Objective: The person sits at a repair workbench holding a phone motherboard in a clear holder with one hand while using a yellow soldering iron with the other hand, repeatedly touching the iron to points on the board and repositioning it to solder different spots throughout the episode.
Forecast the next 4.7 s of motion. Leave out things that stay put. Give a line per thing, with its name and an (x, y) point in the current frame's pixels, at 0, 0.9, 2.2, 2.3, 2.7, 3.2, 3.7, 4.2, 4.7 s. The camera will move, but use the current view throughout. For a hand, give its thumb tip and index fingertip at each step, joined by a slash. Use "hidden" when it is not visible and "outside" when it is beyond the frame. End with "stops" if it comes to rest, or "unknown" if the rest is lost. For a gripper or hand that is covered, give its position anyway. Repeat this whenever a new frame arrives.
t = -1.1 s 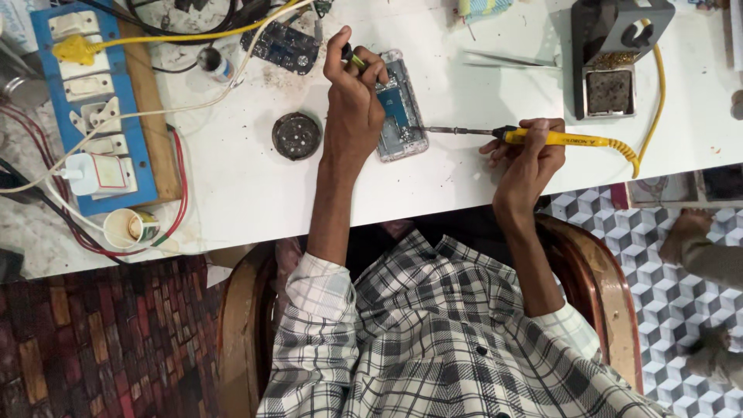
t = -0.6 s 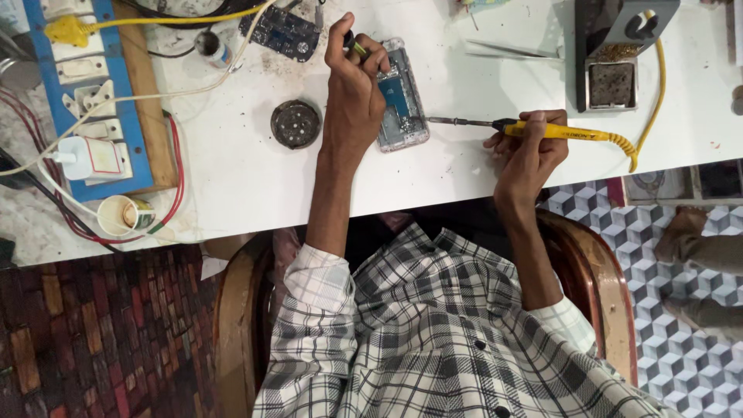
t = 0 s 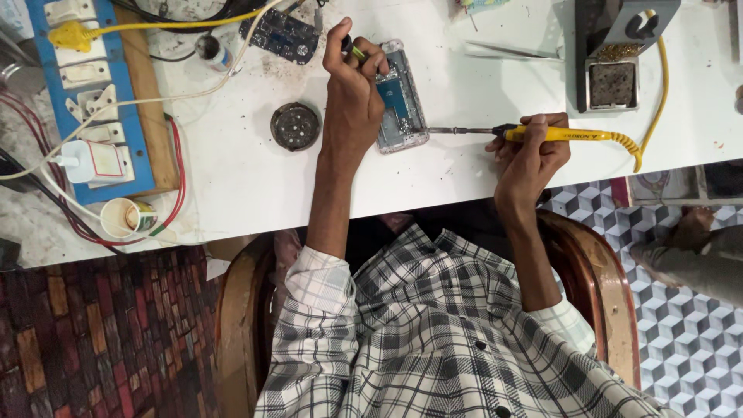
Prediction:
yellow soldering iron: (520, 134) (513, 121) (511, 110) (509, 109) (509, 109) (516, 109) stops
black and green screwdriver: (359, 53) (358, 53) (351, 44) stops
right hand: (544, 116)/(525, 128) (532, 105)/(515, 119) (537, 93)/(514, 108) (536, 92)/(514, 109) (533, 91)/(514, 109) (542, 92)/(521, 109) (544, 92)/(523, 107) (541, 91)/(518, 110) (546, 89)/(519, 107)

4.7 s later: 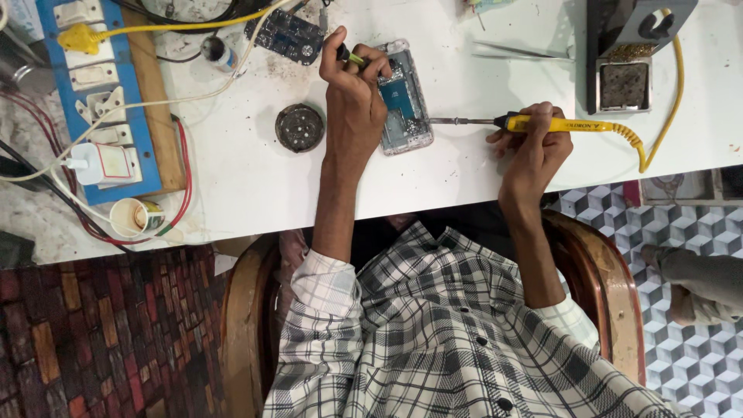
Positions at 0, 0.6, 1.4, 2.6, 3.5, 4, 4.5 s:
yellow soldering iron: (520, 123) (519, 125) (551, 123) (535, 96) (565, 113) (548, 132) (535, 128)
black and green screwdriver: (356, 59) (357, 59) (363, 60) (360, 31) (360, 38) (358, 39) (355, 26)
left hand: (366, 68)/(345, 36) (367, 69)/(347, 36) (371, 71)/(354, 35) (372, 38)/outside (376, 43)/(343, 7) (374, 45)/(345, 10) (373, 35)/outside
right hand: (548, 105)/(521, 121) (543, 108)/(519, 124) (585, 106)/(552, 118) (561, 77)/(537, 94) (586, 111)/(566, 107) (562, 116)/(554, 124) (545, 112)/(547, 123)

